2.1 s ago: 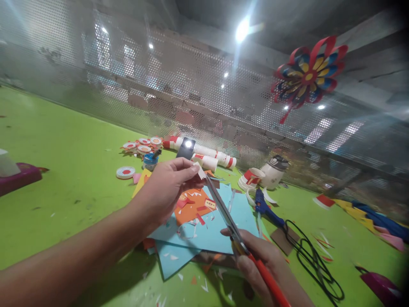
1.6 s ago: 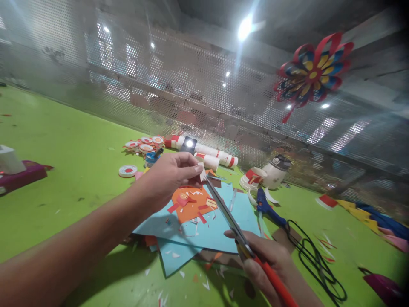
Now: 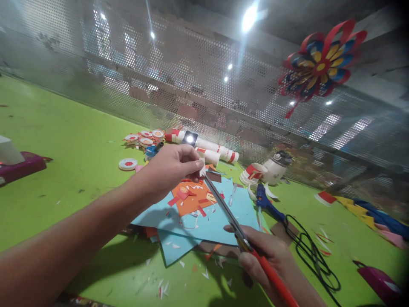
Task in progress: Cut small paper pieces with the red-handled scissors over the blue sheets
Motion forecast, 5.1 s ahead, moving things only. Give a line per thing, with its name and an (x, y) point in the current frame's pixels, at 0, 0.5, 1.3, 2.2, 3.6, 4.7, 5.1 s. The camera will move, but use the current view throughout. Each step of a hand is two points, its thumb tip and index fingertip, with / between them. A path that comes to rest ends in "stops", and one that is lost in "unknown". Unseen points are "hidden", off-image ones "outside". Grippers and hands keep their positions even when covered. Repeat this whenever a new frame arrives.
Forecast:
red-handled scissors: (242, 238) (242, 238) (239, 231) stops
small white paper piece: (203, 171) (202, 170) (200, 159) (209, 165) (209, 167) stops
left hand: (208, 164)/(204, 170) (208, 164)/(204, 170) (204, 152)/(199, 160) (210, 161)/(210, 166) (212, 162)/(212, 169) stops
right hand: (236, 258)/(222, 235) (234, 252)/(222, 239) (234, 247)/(222, 231) (237, 246)/(221, 231) (235, 243)/(221, 227) (232, 241)/(221, 228) (232, 241)/(221, 230)

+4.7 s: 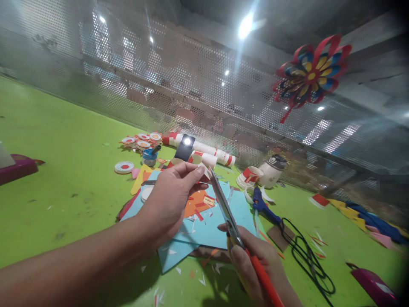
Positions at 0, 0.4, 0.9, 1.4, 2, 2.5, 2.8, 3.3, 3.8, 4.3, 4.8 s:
small white paper piece: (207, 172) (207, 173) (205, 171) (208, 173) (209, 176) (210, 176) (209, 176) (209, 176) (200, 166) (204, 173) (204, 174)
left hand: (207, 167)/(209, 175) (209, 167)/(209, 175) (205, 166)/(203, 170) (209, 166)/(207, 174) (211, 169)/(211, 177) (212, 169)/(211, 177) (212, 169)/(211, 177) (212, 170)/(209, 178) (203, 159)/(202, 167) (209, 166)/(204, 173) (208, 169)/(202, 173)
right hand: (230, 246)/(218, 232) (229, 246)/(218, 235) (232, 239)/(220, 231) (232, 252)/(217, 236) (237, 252)/(217, 237) (235, 251)/(218, 239) (236, 251)/(217, 238) (235, 249)/(219, 241) (242, 253)/(220, 239) (237, 259)/(220, 244) (240, 264)/(220, 245)

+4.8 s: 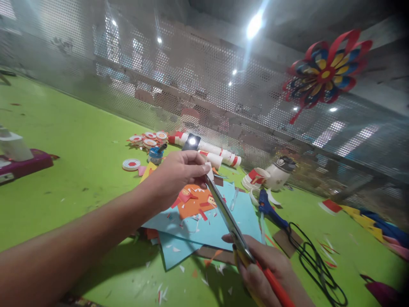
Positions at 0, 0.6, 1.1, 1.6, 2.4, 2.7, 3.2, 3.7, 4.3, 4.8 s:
red-handled scissors: (240, 242) (240, 242) (240, 242) (240, 243) (216, 246) (226, 236) (238, 212) (235, 213) (237, 211) (249, 205)
small white paper piece: (210, 173) (210, 173) (210, 173) (209, 174) (202, 171) (201, 171) (207, 192) (210, 208) (213, 227) (213, 227)
left hand: (214, 168)/(208, 171) (215, 167)/(208, 170) (214, 168)/(208, 171) (215, 170)/(208, 173) (208, 168)/(202, 171) (208, 167)/(202, 172) (210, 199)/(210, 196) (212, 208)/(214, 207) (203, 194)/(203, 196) (187, 190)/(190, 191)
right hand: (245, 266)/(224, 246) (240, 268)/(223, 240) (242, 266)/(221, 243) (239, 262)/(221, 253) (216, 262)/(215, 260) (229, 248)/(220, 244) (232, 217)/(234, 214) (232, 219)/(232, 212) (234, 216)/(234, 211) (247, 220)/(244, 201)

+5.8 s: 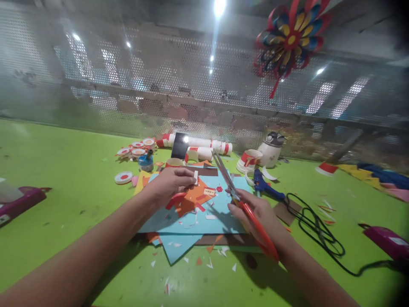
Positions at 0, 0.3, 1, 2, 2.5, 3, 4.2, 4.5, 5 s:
red-handled scissors: (234, 194) (229, 205) (221, 217) stops
small white paper piece: (196, 177) (191, 167) (186, 161) stops
left hand: (198, 181)/(197, 182) (194, 164)/(192, 168) (188, 157)/(188, 162) stops
right hand: (229, 203)/(226, 196) (227, 212)/(222, 215) (220, 230)/(210, 224) (215, 230)/(209, 225) stops

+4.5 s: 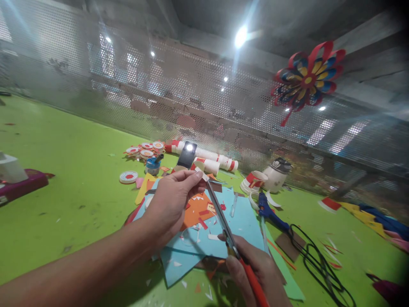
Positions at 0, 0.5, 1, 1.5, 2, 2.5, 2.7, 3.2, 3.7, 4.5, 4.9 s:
right hand: (227, 255)/(216, 249) (225, 255)/(216, 249) (224, 254)/(216, 249) (224, 255)/(214, 247) (223, 253)/(219, 257) (224, 253)/(218, 263) (223, 253)/(217, 259) (231, 254)/(216, 253) (234, 262)/(215, 245) (233, 262)/(217, 247) (231, 260)/(219, 251)

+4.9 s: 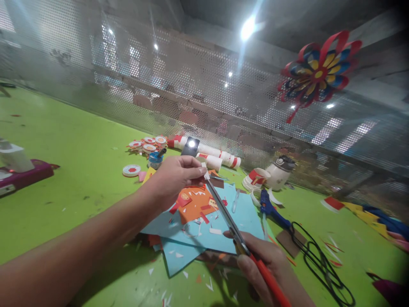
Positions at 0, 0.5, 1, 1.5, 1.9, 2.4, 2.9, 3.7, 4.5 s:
left hand: (214, 170)/(205, 175) (216, 170)/(205, 174) (215, 171)/(205, 175) (212, 168)/(204, 173) (208, 164)/(203, 168) (211, 166)/(208, 170) stops

